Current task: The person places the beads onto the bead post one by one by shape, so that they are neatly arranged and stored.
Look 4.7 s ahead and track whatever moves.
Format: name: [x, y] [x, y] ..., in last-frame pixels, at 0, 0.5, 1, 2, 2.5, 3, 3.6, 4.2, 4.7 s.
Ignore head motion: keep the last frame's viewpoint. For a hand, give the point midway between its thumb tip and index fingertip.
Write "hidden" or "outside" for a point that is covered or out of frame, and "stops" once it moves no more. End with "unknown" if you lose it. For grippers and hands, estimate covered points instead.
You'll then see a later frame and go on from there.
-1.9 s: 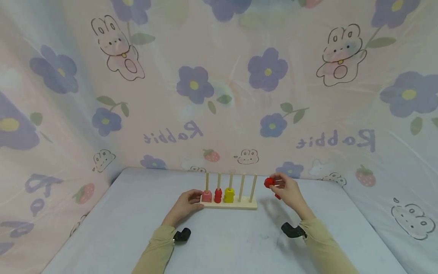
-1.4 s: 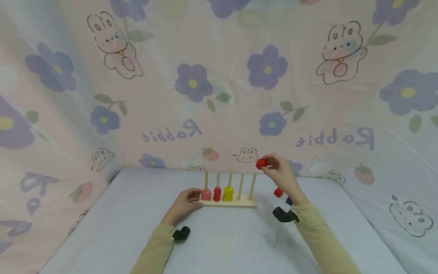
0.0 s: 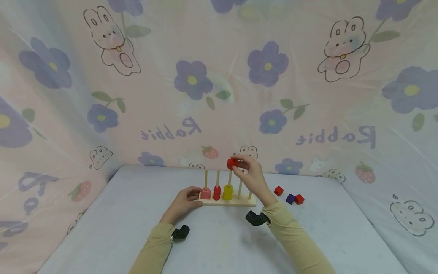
red round bead: [232, 164] [230, 166] [230, 170] [229, 182] stops
right hand: [234, 163] [232, 164] [233, 169] [233, 182] [233, 182] [240, 186] [256, 196] [284, 194] [297, 194]

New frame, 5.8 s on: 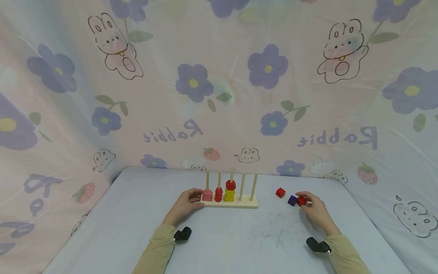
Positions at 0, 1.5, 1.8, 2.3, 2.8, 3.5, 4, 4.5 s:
red cube bead: [301, 201] [303, 194] [297, 188] [284, 175] [265, 165] [245, 169] [243, 177] [241, 190]
right hand: [303, 202] [305, 196] [300, 188] [286, 176] [267, 166] [247, 170] [246, 177] [244, 191]

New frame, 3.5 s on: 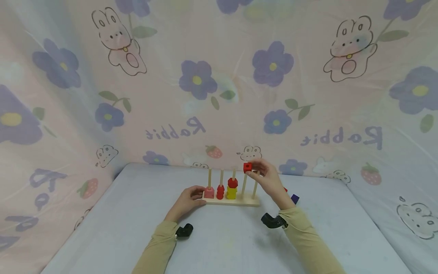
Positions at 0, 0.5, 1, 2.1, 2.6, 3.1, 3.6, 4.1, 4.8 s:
red cube bead: [248, 167] [246, 174] [244, 188] [242, 196] stops
right hand: [250, 168] [248, 175] [246, 189] [247, 194] [256, 190] [269, 186] [286, 188] [295, 192] [296, 197]

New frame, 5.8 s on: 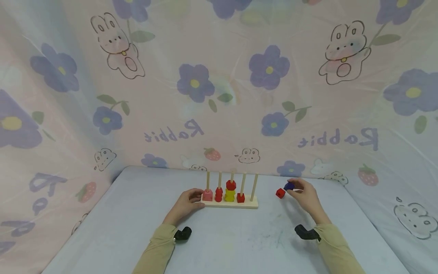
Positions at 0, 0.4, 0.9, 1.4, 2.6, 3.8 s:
dark purple cube bead: [289, 186] [273, 171] [255, 167] [245, 170] [241, 194] [241, 194]
right hand: [291, 186] [275, 172] [258, 168] [247, 171] [244, 195] [272, 183]

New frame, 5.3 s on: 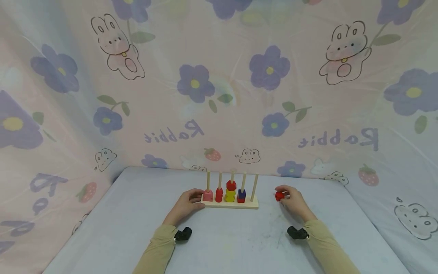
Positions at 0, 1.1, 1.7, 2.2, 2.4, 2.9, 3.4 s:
red cube bead: [279, 196] [273, 175] [254, 167] [245, 170] [245, 173] [242, 187] [242, 189]
right hand: [281, 196] [274, 175] [257, 168] [249, 172] [248, 174] [246, 188] [246, 191]

